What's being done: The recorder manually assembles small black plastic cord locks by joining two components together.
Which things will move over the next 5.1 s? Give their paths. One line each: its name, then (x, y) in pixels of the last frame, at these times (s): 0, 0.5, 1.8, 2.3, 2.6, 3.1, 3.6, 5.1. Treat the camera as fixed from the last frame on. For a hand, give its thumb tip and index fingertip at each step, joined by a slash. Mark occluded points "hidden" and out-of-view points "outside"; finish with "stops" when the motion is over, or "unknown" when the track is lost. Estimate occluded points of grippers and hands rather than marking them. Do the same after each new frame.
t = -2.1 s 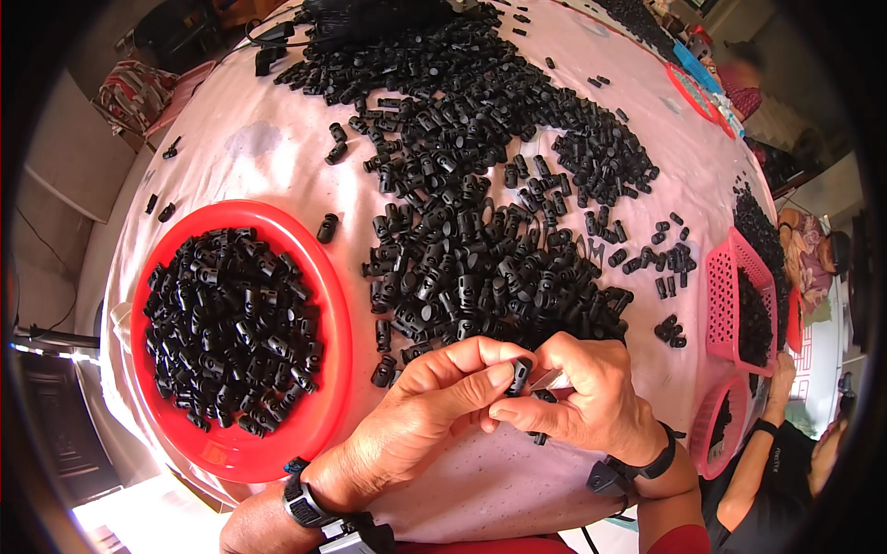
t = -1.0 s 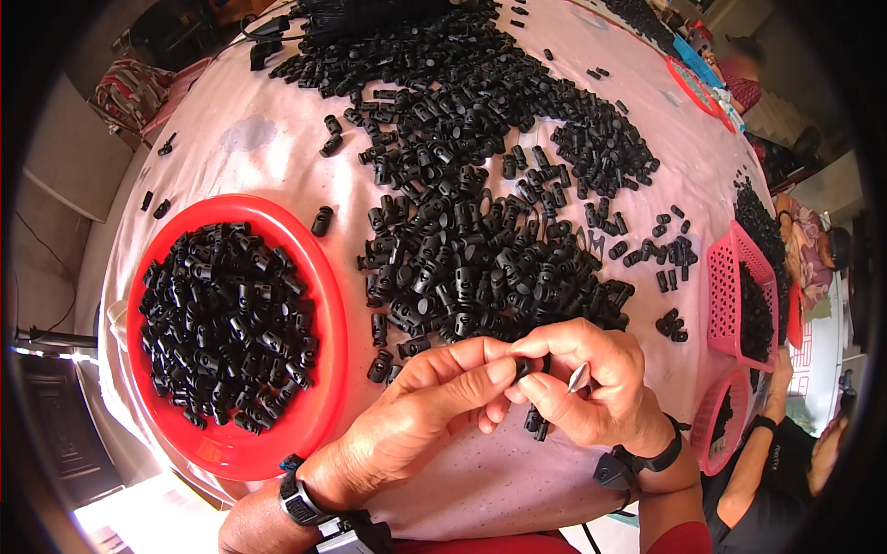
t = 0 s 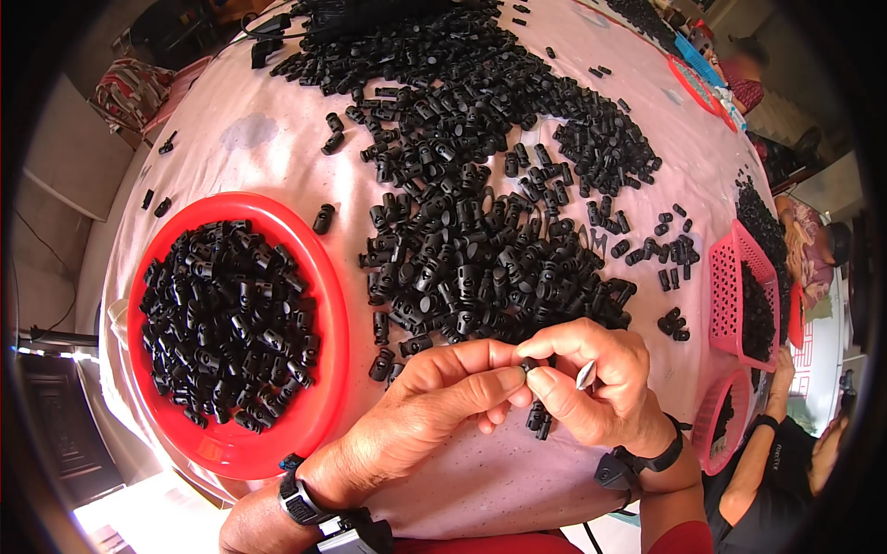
black plastic cord lock: (529, 367) (527, 366) (523, 362) (525, 363) (523, 363) (523, 364) (528, 364) (514, 359)
small metal blade tool: (585, 375) (584, 375) (574, 373) (587, 369) (623, 334) (586, 370) (586, 371) (612, 351)
right hand: (536, 374)/(527, 349) (535, 376)/(527, 350) (527, 374)/(523, 350) (537, 370)/(529, 347) (571, 325)/(566, 314) (535, 375)/(522, 339) (536, 375)/(527, 345) (570, 361)/(568, 347)

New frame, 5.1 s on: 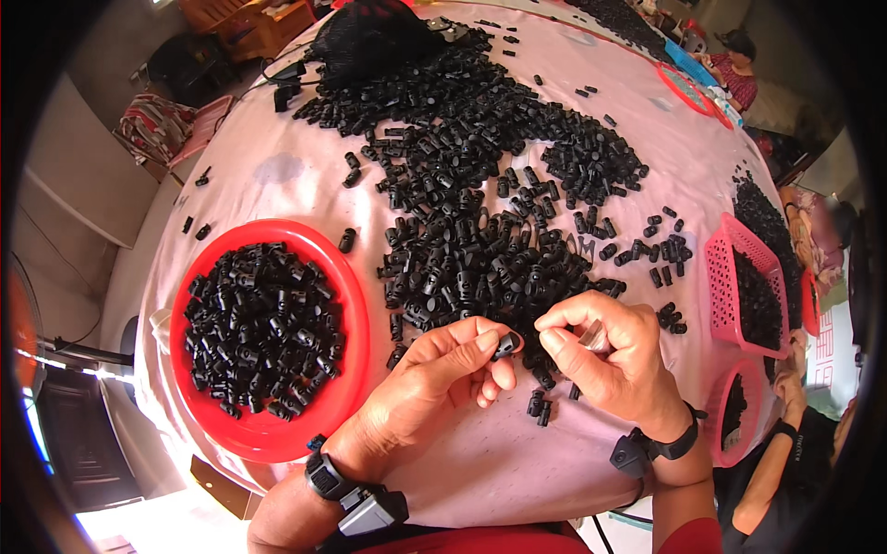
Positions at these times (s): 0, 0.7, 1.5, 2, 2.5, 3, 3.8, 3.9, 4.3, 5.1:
black plastic cord lock: hidden hidden hidden (502, 352) (510, 369) (509, 372) (510, 373) (510, 373) (511, 377) (508, 380)
small metal blade tool: (590, 334) (622, 316) (598, 332) (562, 355) (547, 371) (533, 369) (530, 372) (530, 373) (531, 377) (529, 387)
left hand: (490, 330)/(516, 342) (276, 304)/(315, 293) (477, 371)/(481, 349) (499, 367)/(504, 335) (496, 364)/(513, 350) (499, 365)/(521, 352) (505, 367)/(522, 352) (503, 366)/(521, 354) (506, 371)/(525, 361) (502, 371)/(521, 361)
right hand: (553, 345)/(552, 333) (585, 325)/(585, 312) (571, 345)/(572, 326) (532, 374)/(540, 345) (513, 398)/(534, 367) (501, 406)/(547, 367) (498, 404)/(556, 365) (498, 405)/(556, 366) (498, 407)/(559, 370) (496, 410)/(552, 381)

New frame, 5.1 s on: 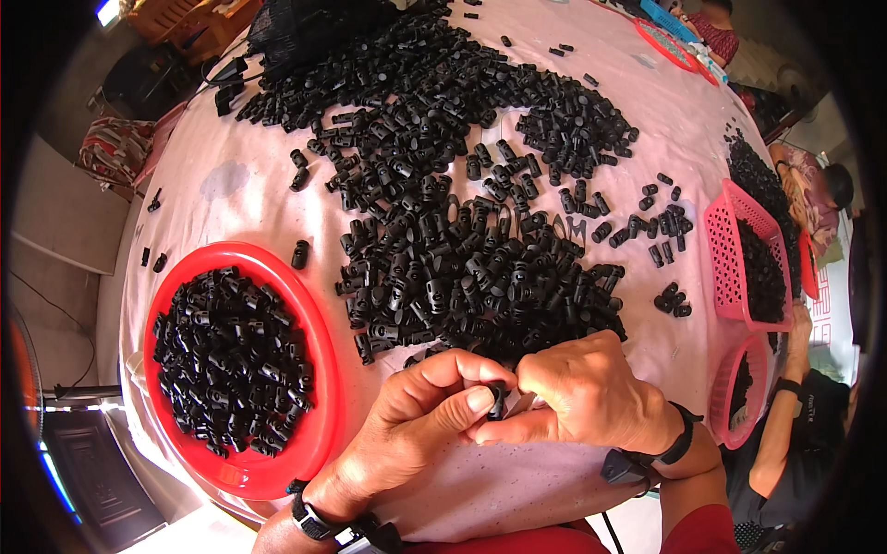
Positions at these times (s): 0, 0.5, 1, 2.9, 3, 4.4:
small metal blade tool: (521, 403) (547, 410) (564, 400) (524, 390) (524, 390) (523, 398)
left hand: (487, 392)/(510, 376) (469, 378)/(491, 367) (473, 385)/(493, 371) (479, 391)/(504, 370) (478, 391)/(502, 369) (489, 397)/(507, 379)
right hand: (485, 431)/(547, 393) (497, 411)/(523, 385) (506, 406)/(507, 368) (486, 432)/(545, 383) (485, 434)/(545, 384) (486, 434)/(552, 393)

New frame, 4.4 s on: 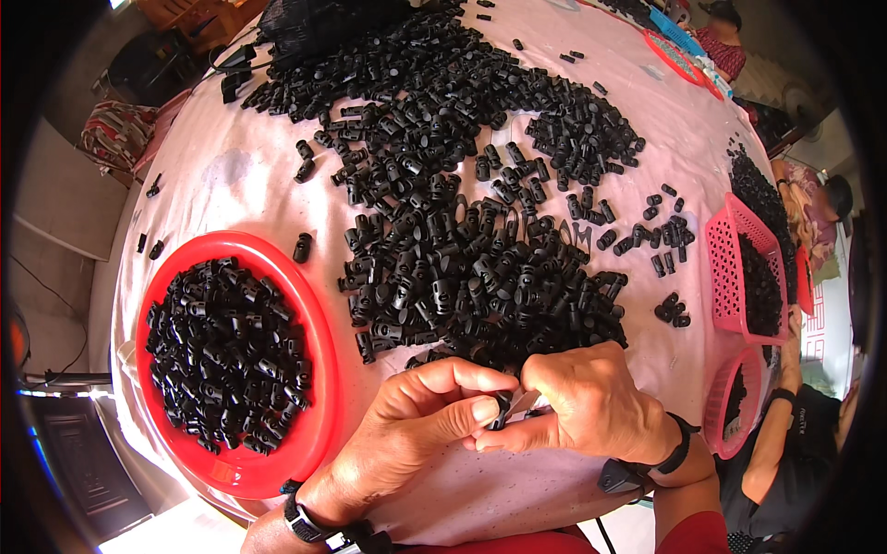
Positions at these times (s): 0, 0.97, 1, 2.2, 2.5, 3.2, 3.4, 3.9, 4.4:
black plastic cord lock: (500, 409) (497, 407) (498, 407) (497, 403) (498, 402) (495, 406) (498, 406) (497, 402) (509, 382)
right hand: (486, 439)/(553, 399) (484, 443)/(550, 394) (485, 442)/(550, 394) (487, 436)/(555, 395) (487, 436)/(545, 400) (476, 442)/(532, 408) (476, 442)/(530, 409) (484, 434)/(528, 408) (503, 419)/(524, 392)

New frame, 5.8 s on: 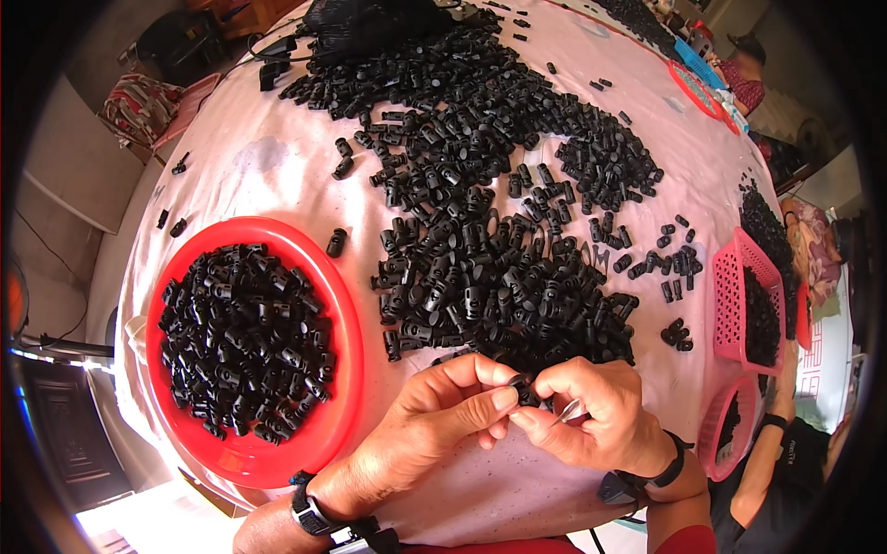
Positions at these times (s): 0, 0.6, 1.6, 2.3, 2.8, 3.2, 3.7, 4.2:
black plastic cord lock: hidden hidden hidden (515, 384) (518, 394) (508, 399) (514, 394) (511, 406)
small metal blade tool: (568, 410) (579, 396) (530, 420) (554, 405) (544, 406) (540, 408) (553, 416) (554, 410)
left hand: (506, 392)/(521, 389) (519, 401)/(532, 373) (449, 419)/(450, 373) (510, 396)/(527, 367) (506, 397)/(521, 383) (500, 389)/(519, 387) (492, 384)/(512, 382) (501, 404)/(524, 383)
right hand: (519, 420)/(541, 392) (530, 412)/(538, 401) (507, 434)/(517, 420) (506, 438)/(540, 407) (502, 429)/(549, 406) (499, 437)/(545, 405) (515, 430)/(531, 400) (518, 433)/(528, 416)

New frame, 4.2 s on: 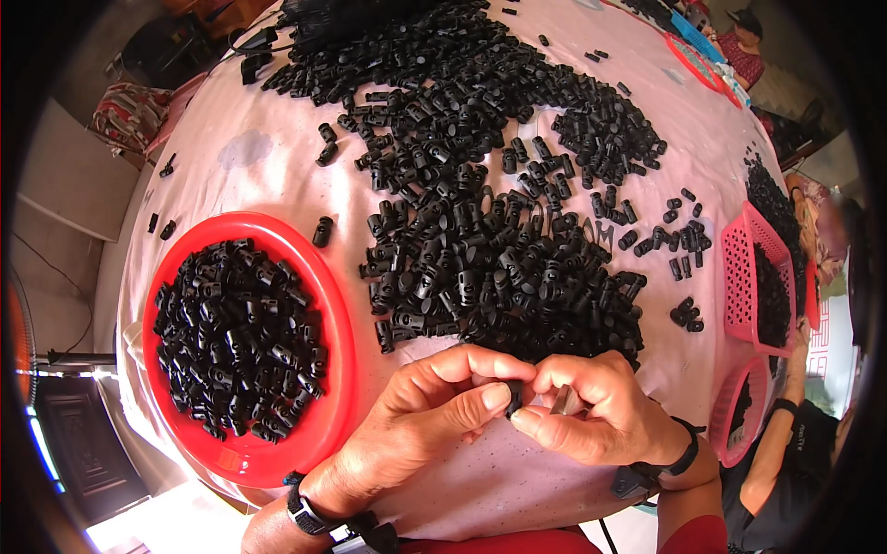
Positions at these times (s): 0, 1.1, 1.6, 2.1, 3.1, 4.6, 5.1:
small metal blade tool: (560, 400) (549, 408) (558, 418) (574, 400) (584, 374) (585, 368) (570, 385)
right hand: (522, 426)/(533, 407) (504, 432)/(534, 401) (512, 425)/(532, 409) (525, 414)/(541, 399) (534, 395)/(542, 399) (536, 383)/(540, 387) (526, 402)/(538, 394)

